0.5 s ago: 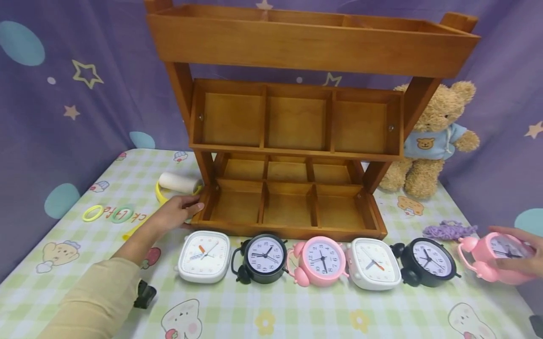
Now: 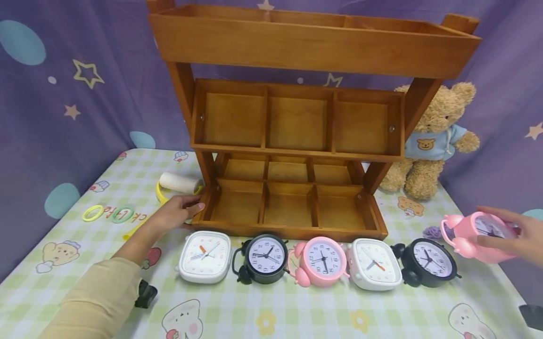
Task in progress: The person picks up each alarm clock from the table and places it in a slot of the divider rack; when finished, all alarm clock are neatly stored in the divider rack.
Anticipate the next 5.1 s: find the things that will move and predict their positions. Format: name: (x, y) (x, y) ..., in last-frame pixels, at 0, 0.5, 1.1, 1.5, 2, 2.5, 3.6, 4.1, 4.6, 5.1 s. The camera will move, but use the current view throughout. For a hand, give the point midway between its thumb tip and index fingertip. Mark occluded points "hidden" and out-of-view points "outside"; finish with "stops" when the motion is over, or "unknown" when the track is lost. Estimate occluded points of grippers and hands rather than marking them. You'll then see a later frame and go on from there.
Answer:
pink twin-bell alarm clock: (481, 236) (437, 215) (392, 204) (365, 202) (332, 200) (310, 197) (247, 195) (234, 197) stops
right hand: (468, 218) (426, 202) (380, 192) (354, 190) (320, 191) (297, 187) (233, 187) (222, 188) stops

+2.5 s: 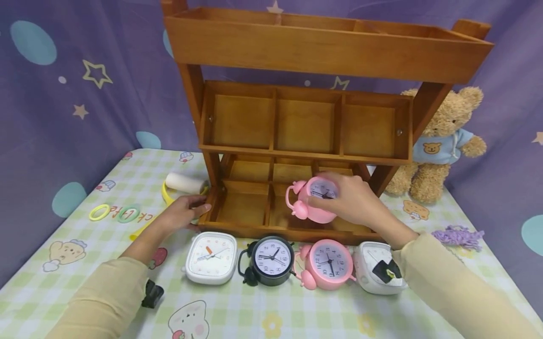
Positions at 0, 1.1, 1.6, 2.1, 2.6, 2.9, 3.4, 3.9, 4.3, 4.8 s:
pink twin-bell alarm clock: (317, 199) (254, 197) (241, 198) (239, 199) (238, 201) (238, 203) (237, 207) (242, 207) stops
right hand: (304, 189) (240, 188) (228, 189) (228, 191) (227, 190) (227, 192) (228, 202) (231, 194) (235, 194) (250, 192)

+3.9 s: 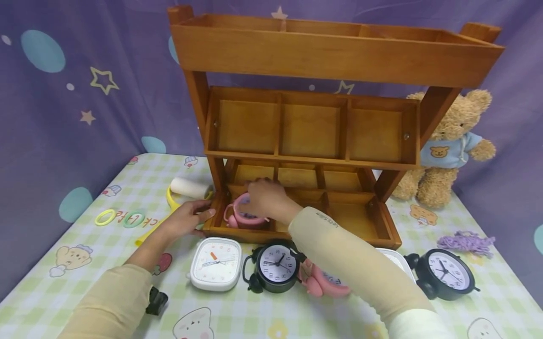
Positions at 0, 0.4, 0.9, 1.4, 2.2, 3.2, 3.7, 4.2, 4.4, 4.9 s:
right hand: (235, 199) (240, 198) (255, 196) (279, 195) (338, 195) (417, 217) (438, 242) (433, 260) (430, 262) (429, 263)

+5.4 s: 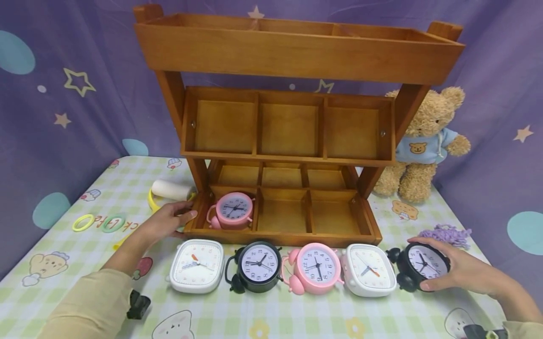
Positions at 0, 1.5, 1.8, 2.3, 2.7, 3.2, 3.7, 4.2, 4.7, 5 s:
black twin-bell alarm clock: (423, 266) (415, 236) (398, 230) (366, 217) (340, 210) (308, 202) (291, 204) (283, 207) (282, 210) (281, 211)
right hand: (409, 258) (399, 228) (384, 223) (353, 212) (327, 206) (298, 200) (282, 201) (273, 204) (272, 208) (271, 210)

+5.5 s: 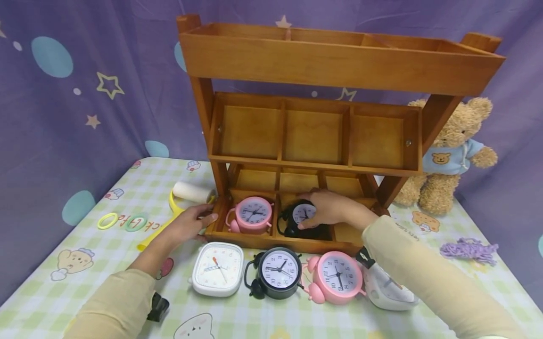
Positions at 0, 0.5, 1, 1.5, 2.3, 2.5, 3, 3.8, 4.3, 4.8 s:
white square alarm clock: (389, 287) (389, 287) (389, 287) (389, 287) (389, 287) (389, 287) (392, 281) (392, 282) (392, 283) (401, 279)
right hand: (291, 212) (305, 207) (329, 208) (358, 216) (393, 248) (396, 257) (392, 273) (390, 278) (388, 278) (396, 273)

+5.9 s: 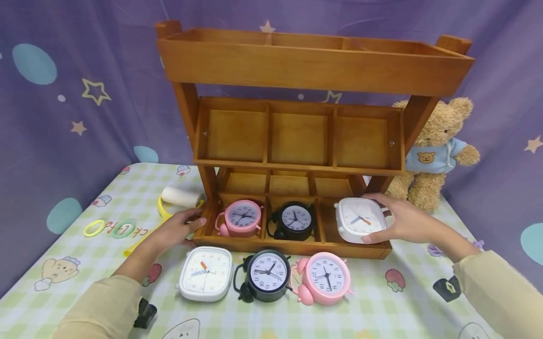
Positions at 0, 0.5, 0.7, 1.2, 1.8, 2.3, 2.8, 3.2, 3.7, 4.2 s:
white square alarm clock: (361, 219) (349, 220) (346, 220) (343, 220) (344, 223) stops
right hand: (357, 218) (344, 219) (341, 219) (337, 219) (339, 220) (345, 211) (351, 226) (348, 250) (336, 268) (324, 277)

